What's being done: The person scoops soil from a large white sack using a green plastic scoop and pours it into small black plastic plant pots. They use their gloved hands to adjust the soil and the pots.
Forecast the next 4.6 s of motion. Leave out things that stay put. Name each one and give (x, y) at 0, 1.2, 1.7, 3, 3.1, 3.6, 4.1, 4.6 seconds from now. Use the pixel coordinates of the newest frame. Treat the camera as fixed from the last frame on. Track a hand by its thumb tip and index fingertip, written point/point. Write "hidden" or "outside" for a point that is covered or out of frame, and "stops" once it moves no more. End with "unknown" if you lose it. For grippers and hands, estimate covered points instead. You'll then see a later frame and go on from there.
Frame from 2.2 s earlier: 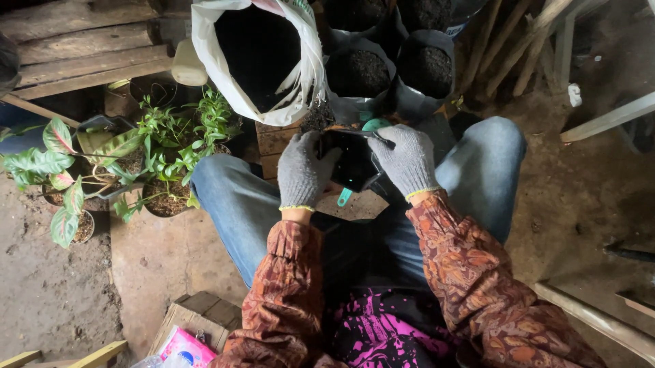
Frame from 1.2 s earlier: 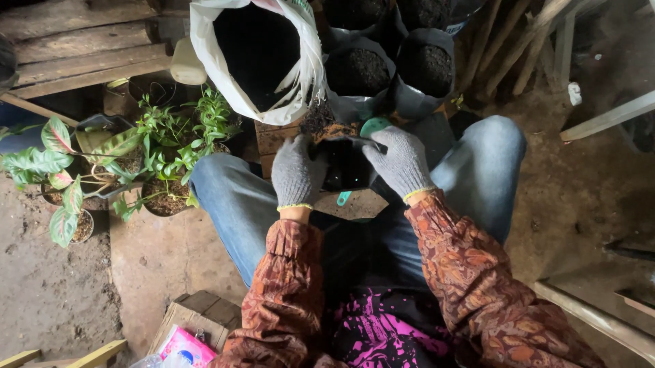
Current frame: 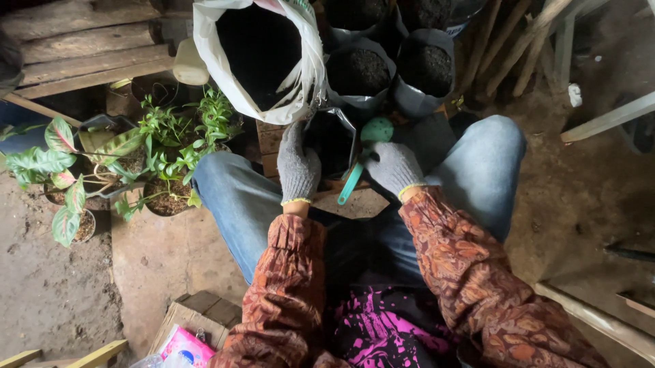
small black plastic plant bag: (329, 141) (324, 138) (333, 138) (331, 143) (331, 142) (333, 142) (338, 141) (342, 143)
green plastic scoop: (362, 159) (363, 152) (355, 151) (387, 139) (389, 137) (400, 138) (413, 128) (394, 120)
left hand: (307, 151)/(305, 122) (305, 152)/(304, 123) (316, 152)/(318, 124) (312, 152)/(313, 122) (316, 152)/(314, 122) (320, 145)/(312, 122) (322, 138)/(313, 118) (330, 144)/(318, 124)
right hand: (369, 155)/(375, 160) (366, 149)/(370, 139) (355, 153)/(360, 140) (372, 136)/(374, 133) (373, 134)/(377, 131) (381, 127)/(384, 127) (396, 115)/(397, 112) (383, 109)/(382, 108)

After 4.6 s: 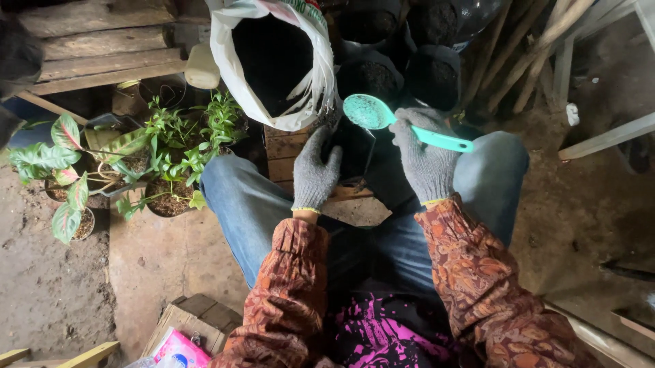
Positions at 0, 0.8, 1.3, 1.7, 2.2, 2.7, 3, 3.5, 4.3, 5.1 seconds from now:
small black plastic plant bag: (350, 149) (338, 155) stops
green plastic scoop: (406, 129) (383, 112) (367, 98) (348, 89) (326, 72) (315, 61) (305, 59) (298, 53) (286, 61) (275, 69)
left hand: (338, 150)/(327, 130) (331, 149)/(321, 130) (302, 131)/(289, 113) (280, 123)/(262, 106) (261, 107)/(240, 87) (258, 101)/(234, 76) (256, 101)/(229, 73) (249, 103)/(200, 63) (223, 94)/(197, 70) (217, 90)/(197, 67)
right hand: (394, 118)/(393, 117) (372, 107)/(371, 102) (357, 91)/(354, 91) (338, 86)/(338, 79) (317, 74)/(317, 62) (303, 62)/(306, 55) (295, 60)/(296, 56) (288, 49)/(293, 51) (274, 64)/(276, 62) (274, 79)/(267, 69)

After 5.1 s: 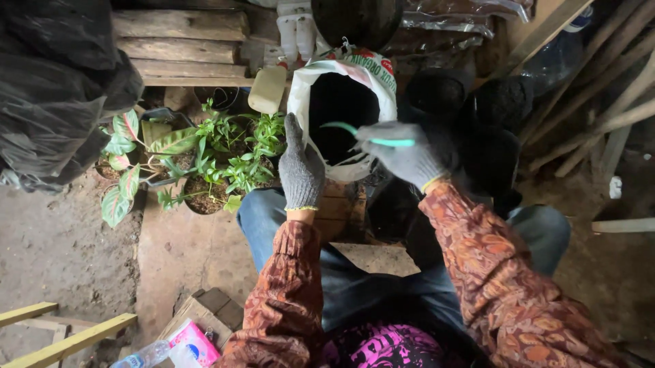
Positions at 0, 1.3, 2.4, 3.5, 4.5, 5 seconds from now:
green plastic scoop: (366, 137) (379, 135) (390, 149) (427, 174) (441, 206) (446, 216)
left hand: (308, 144)/(295, 120) (317, 152)/(294, 127) (325, 152)/(318, 130) (363, 174)/(361, 154) (371, 205)/(370, 185) (373, 209)/(373, 193)
right hand: (362, 145)/(359, 136) (383, 121)/(384, 128) (406, 136)/(399, 143) (447, 170)/(436, 165) (463, 196)/(453, 197) (457, 207)/(455, 209)

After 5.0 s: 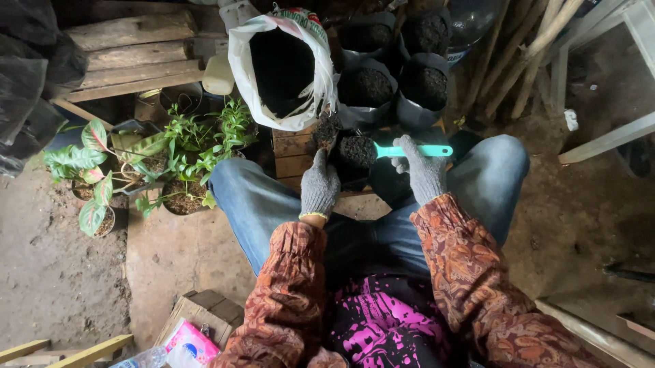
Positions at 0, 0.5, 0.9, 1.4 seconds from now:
green plastic scoop: (394, 151) (397, 154) (398, 156) (385, 163)
left hand: (330, 166)/(327, 152) (328, 172)/(326, 159) (324, 172)/(326, 162) (335, 173)/(334, 163)
right hand: (401, 139)/(401, 143) (399, 143)/(396, 148) (401, 149)/(400, 148) (374, 162)/(377, 155)

